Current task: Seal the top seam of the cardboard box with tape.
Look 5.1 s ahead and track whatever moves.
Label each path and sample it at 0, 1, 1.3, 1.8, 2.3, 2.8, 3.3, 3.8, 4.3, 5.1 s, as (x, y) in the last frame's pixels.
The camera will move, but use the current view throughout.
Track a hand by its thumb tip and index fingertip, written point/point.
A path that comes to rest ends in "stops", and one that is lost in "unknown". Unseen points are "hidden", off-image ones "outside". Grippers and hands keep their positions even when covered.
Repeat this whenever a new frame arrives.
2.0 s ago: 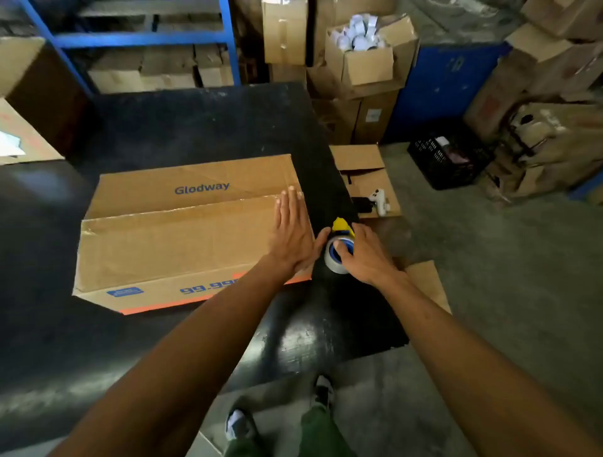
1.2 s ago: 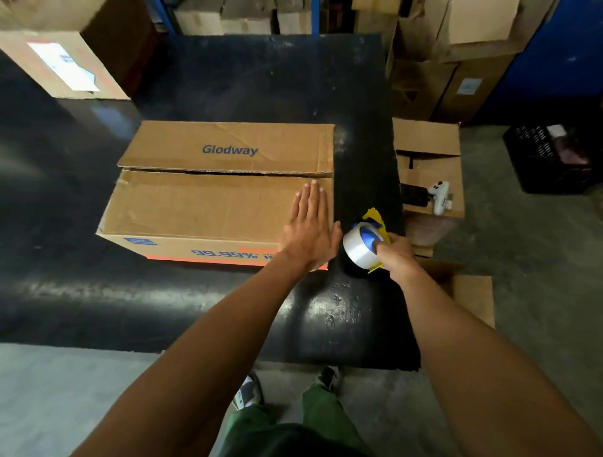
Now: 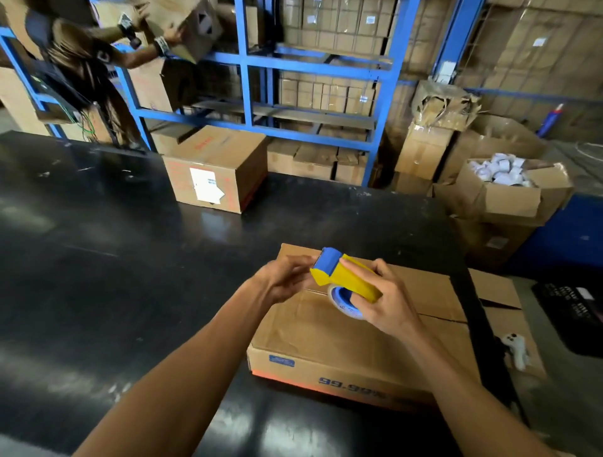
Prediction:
yellow and blue tape dispenser: (347, 283) (320, 284) (320, 285) (320, 285) (319, 287) (358, 293) (361, 296) (422, 305) (431, 308) (490, 316)
left hand: (314, 264)/(318, 264) (264, 281)/(251, 270) (262, 281)/(248, 266) (283, 289)/(278, 273) (291, 302)/(279, 275) (295, 300)/(281, 276) (338, 317)/(320, 298) (345, 315)/(324, 287) (402, 329)/(375, 298) (421, 336)/(391, 298)
right hand: (355, 293)/(346, 258) (317, 287)/(306, 272) (316, 290)/(306, 272) (318, 290)/(308, 272) (315, 289)/(305, 274) (357, 297)/(340, 281) (357, 299)/(341, 284) (421, 310)/(399, 296) (429, 313)/(408, 297) (491, 323)/(491, 318)

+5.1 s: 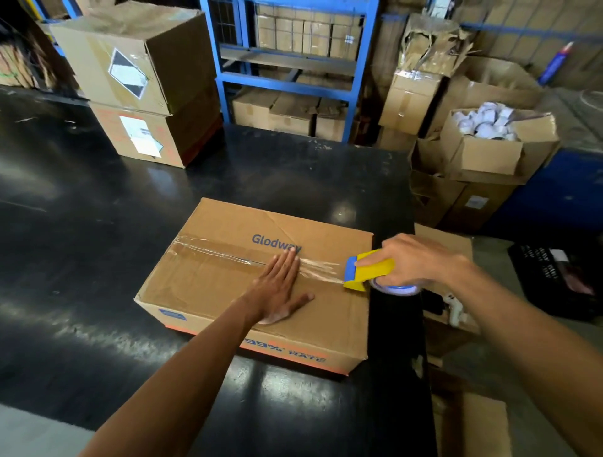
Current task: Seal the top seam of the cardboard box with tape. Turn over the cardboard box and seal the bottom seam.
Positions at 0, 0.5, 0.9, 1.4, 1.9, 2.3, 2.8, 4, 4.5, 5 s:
brown Glodway cardboard box: (262, 283) (262, 282) (235, 283) (236, 279) (238, 279) (239, 275) (276, 287) (259, 287) stops
yellow and blue tape dispenser: (379, 272) (391, 277) (361, 283) (389, 298) (369, 308) (389, 292) (314, 286) (250, 355) (229, 362) (248, 367)
left hand: (312, 291)/(296, 254) (374, 315)/(352, 265) (341, 321)/(321, 271) (340, 324)/(325, 272) (352, 279)/(325, 259) (339, 298)/(322, 259) (277, 362)/(306, 331) (212, 301)/(233, 311) (205, 331)/(211, 314) (175, 328)/(171, 310)
right hand: (378, 280)/(381, 275) (385, 282)/(371, 264) (356, 287)/(347, 268) (385, 308)/(374, 283) (360, 321)/(353, 301) (383, 289)/(383, 277) (307, 281)/(318, 257) (249, 378)/(251, 332) (226, 386)/(227, 334) (248, 391)/(236, 352)

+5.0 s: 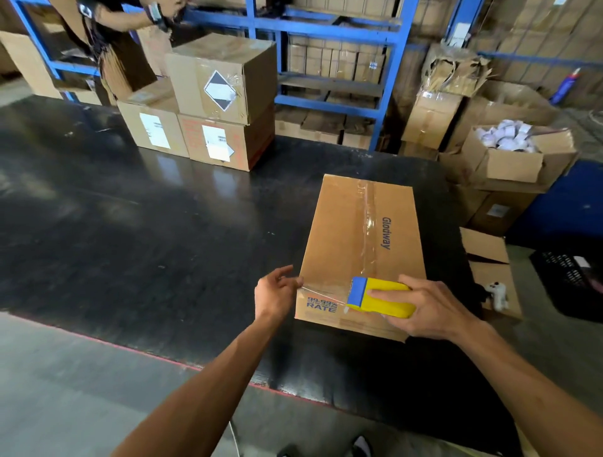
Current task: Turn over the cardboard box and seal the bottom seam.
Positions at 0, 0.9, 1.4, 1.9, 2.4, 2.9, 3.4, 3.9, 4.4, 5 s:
brown Glodway cardboard box: (363, 254) (363, 254) (363, 254) (363, 254) (363, 254) (364, 248) (370, 249) (373, 247) (374, 249) (378, 249)
yellow and blue tape dispenser: (381, 298) (371, 301) (370, 300) (398, 303) (397, 304) (396, 305) (440, 311) (441, 310) (481, 311) (493, 316)
left hand: (301, 279)/(292, 268) (301, 280)/(294, 259) (328, 295)/(339, 269) (326, 295)/(335, 269) (340, 297)/(356, 271) (355, 302)/(366, 279) (357, 301)/(368, 276) (397, 305)/(401, 279) (395, 305)/(402, 278) (425, 311)/(425, 279)
right hand: (383, 315)/(367, 288) (375, 322)/(360, 297) (377, 331)/(361, 302) (402, 332)/(388, 297) (406, 337)/(388, 301) (404, 336)/(388, 303) (452, 339)/(432, 302) (452, 339)/(433, 310) (491, 333)/(469, 305) (506, 337)/(484, 309)

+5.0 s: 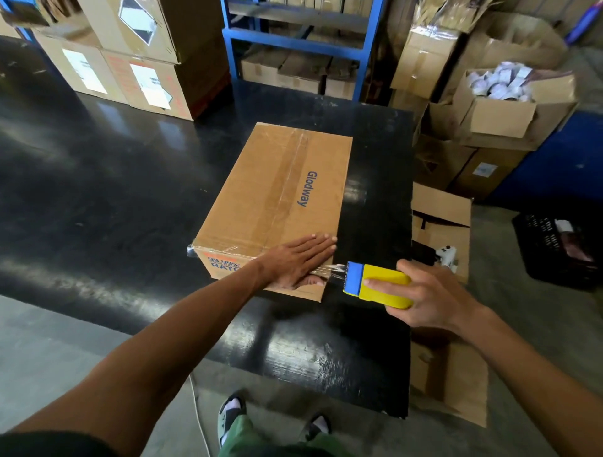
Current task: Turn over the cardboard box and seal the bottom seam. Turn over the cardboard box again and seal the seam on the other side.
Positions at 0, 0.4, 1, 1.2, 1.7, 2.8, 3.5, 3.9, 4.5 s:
brown Glodway cardboard box: (278, 209) (277, 208) (279, 210) (274, 208) (264, 210) (239, 209) (239, 204) (258, 213) (282, 217)
yellow and blue tape dispenser: (378, 285) (355, 281) (372, 260) (367, 240) (322, 222) (331, 231) (341, 230) (325, 230) (330, 241)
left hand: (322, 277)/(331, 242) (323, 278)/(330, 242) (344, 264)/(311, 223) (330, 265)/(303, 222) (280, 257)/(259, 215) (237, 254)/(262, 211) (315, 269)/(304, 226) (259, 281)/(273, 233) (270, 275)/(286, 237)
right hand: (387, 307)/(370, 276) (362, 310)/(349, 283) (373, 291)/(370, 264) (357, 261)/(360, 234) (309, 237)/(319, 210) (320, 229)/(340, 208) (332, 226)/(351, 205) (316, 224)/(334, 205) (323, 230)/(341, 213)

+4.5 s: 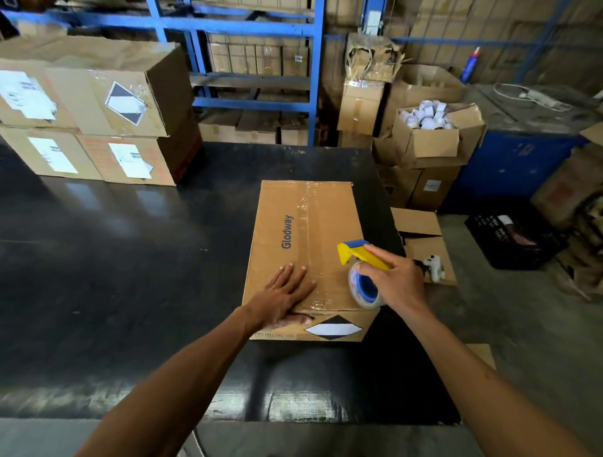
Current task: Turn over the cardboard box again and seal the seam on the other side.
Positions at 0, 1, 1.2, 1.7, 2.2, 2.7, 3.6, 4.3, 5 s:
yellow and blue tape dispenser: (365, 270) (311, 298) (302, 294) (309, 306) (299, 316) (294, 313) (294, 312) (298, 312) (322, 310)
left hand: (309, 316)/(312, 277) (268, 257)/(283, 275) (273, 282)/(282, 278) (244, 303)/(241, 283) (244, 310)/(239, 291) (243, 306)/(228, 286) (269, 308)/(271, 277) (269, 312)/(269, 280) (291, 315)/(295, 282)
right hand: (358, 262)/(366, 244) (315, 318)/(304, 284) (306, 310)/(300, 280) (312, 329)/(297, 302) (301, 338)/(290, 317) (297, 339)/(286, 319) (301, 338)/(287, 316) (306, 339)/(291, 312) (336, 344)/(317, 316)

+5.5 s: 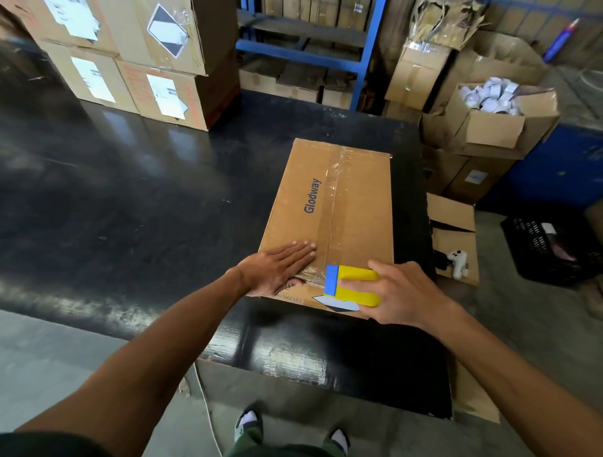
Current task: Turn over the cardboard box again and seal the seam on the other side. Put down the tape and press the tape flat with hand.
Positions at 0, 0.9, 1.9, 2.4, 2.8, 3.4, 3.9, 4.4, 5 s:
brown Glodway cardboard box: (330, 226) (335, 227) (344, 229) (351, 232) (351, 230) (347, 229) (353, 228) (353, 228) (325, 219)
yellow and blue tape dispenser: (353, 285) (379, 291) (436, 301) (458, 304) (439, 303) (461, 299) (433, 322) (428, 326) (424, 326)
left hand: (301, 280)/(309, 249) (338, 286)/(349, 258) (377, 293)/(381, 263) (377, 293)/(384, 262) (377, 289)/(384, 258) (403, 276)/(396, 243) (400, 272)/(380, 240) (401, 266)/(377, 231) (375, 270)/(351, 235)
right hand: (359, 315)/(345, 286) (378, 322)/(364, 293) (428, 326)/(411, 296) (451, 328)/(432, 300) (430, 329)/(415, 304) (437, 310)/(434, 288) (435, 313)/(434, 330) (424, 313)/(431, 322) (364, 240)/(365, 219)

